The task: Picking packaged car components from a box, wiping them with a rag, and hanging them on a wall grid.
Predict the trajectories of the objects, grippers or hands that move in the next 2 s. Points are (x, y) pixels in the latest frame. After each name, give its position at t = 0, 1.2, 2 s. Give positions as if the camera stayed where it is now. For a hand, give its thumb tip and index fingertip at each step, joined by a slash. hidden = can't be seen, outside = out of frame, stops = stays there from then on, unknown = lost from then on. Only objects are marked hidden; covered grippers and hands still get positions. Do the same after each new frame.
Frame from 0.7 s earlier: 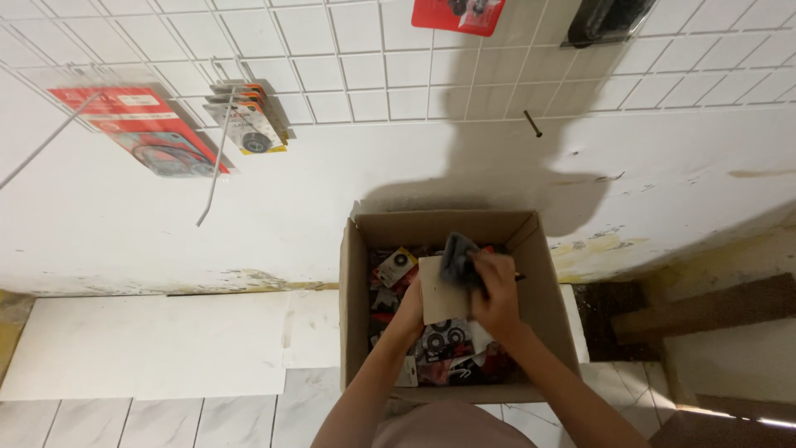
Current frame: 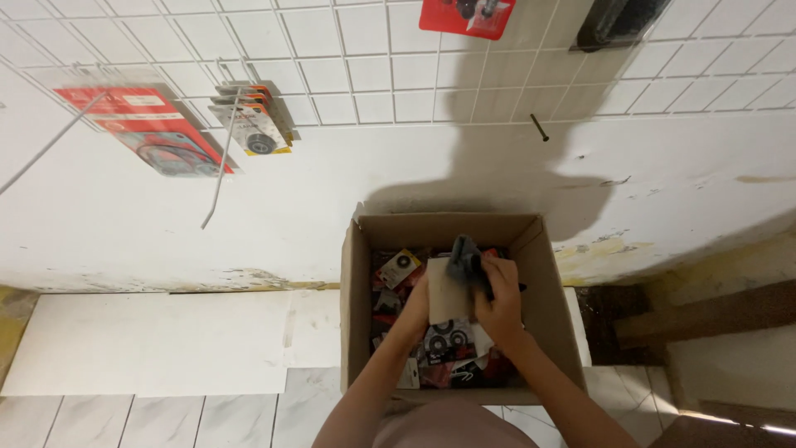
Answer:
dark gray rag: (466, 265) (425, 298) (448, 283)
beige-backed component package: (449, 290) (449, 278) (461, 271)
right hand: (476, 294)/(472, 271) (443, 308)/(446, 284) (448, 297)/(460, 280)

